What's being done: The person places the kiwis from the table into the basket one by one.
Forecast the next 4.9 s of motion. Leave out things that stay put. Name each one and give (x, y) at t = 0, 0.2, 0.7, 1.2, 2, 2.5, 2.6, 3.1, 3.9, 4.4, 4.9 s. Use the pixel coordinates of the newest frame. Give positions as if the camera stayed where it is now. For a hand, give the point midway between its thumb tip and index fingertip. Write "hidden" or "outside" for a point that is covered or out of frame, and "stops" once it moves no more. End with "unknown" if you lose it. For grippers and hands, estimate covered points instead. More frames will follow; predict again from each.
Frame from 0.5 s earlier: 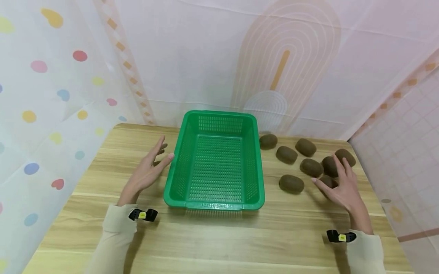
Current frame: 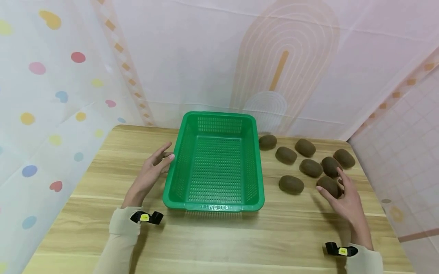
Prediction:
brown kiwi: (329, 186) (329, 186) (329, 187) (328, 186) (322, 182) (316, 177) (315, 176) (305, 169) (287, 157) (275, 154) (262, 157)
right hand: (317, 176) (317, 181) (317, 184) (317, 183) (310, 180) (304, 176) (303, 174) (292, 167) (276, 156) (263, 154) (250, 157)

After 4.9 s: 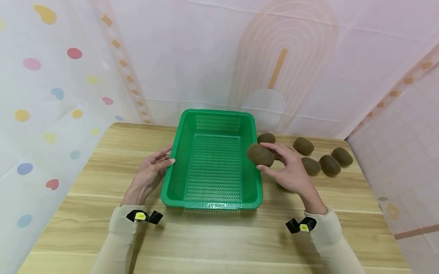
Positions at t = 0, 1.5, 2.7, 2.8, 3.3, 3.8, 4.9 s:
brown kiwi: (261, 155) (225, 169) stops
brown kiwi: (289, 182) (289, 182) (289, 182) (289, 182) (290, 182) (288, 182) (285, 169)
right hand: (249, 155) (247, 163) (273, 170) (274, 171) (278, 179) (276, 179) (273, 167)

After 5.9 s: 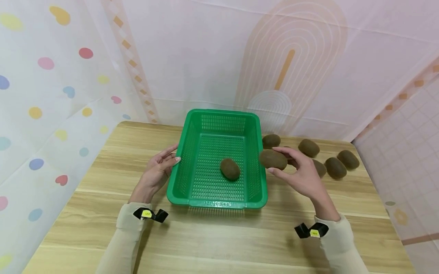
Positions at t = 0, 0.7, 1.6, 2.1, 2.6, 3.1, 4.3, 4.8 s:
brown kiwi: (273, 160) (251, 167) (228, 194) stops
right hand: (261, 159) (239, 167) (246, 157) (261, 148) (272, 144) (275, 146) (279, 153) (278, 153)

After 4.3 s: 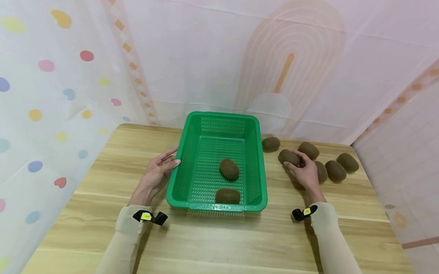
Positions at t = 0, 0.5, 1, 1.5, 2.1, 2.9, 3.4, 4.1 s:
brown kiwi: (289, 158) (288, 158) (288, 155) (282, 152) (274, 151) (258, 158) (241, 185) (241, 185)
right hand: (279, 155) (278, 155) (276, 153) (271, 150) (263, 150) (247, 157) (243, 164) (254, 150)

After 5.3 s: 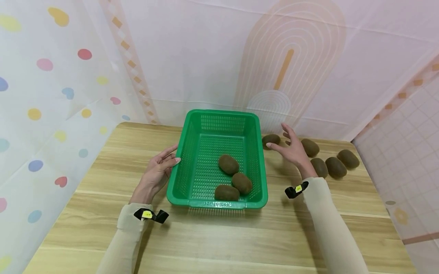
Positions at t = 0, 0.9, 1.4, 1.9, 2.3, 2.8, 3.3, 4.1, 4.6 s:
brown kiwi: (271, 142) (272, 141) (272, 140) (274, 139) (273, 137) (270, 136) (263, 136) (252, 145) (229, 149)
right hand: (265, 132) (260, 138) (260, 138) (264, 137) (263, 135) (261, 134) (253, 134) (242, 142) (241, 147)

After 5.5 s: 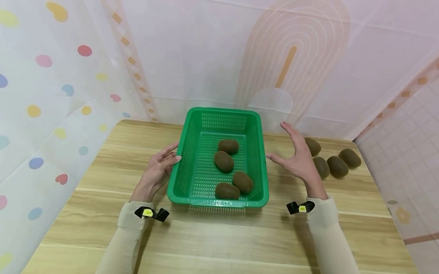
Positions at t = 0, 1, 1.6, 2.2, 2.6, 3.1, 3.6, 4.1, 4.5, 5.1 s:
brown kiwi: (320, 167) (320, 167) (320, 167) (319, 167) (317, 166) (313, 160) (308, 156) (301, 151) (295, 147) (278, 141)
right hand: (264, 139) (299, 146) (305, 157) (306, 162) (306, 161) (301, 156) (295, 153) (287, 148) (280, 144) (264, 139)

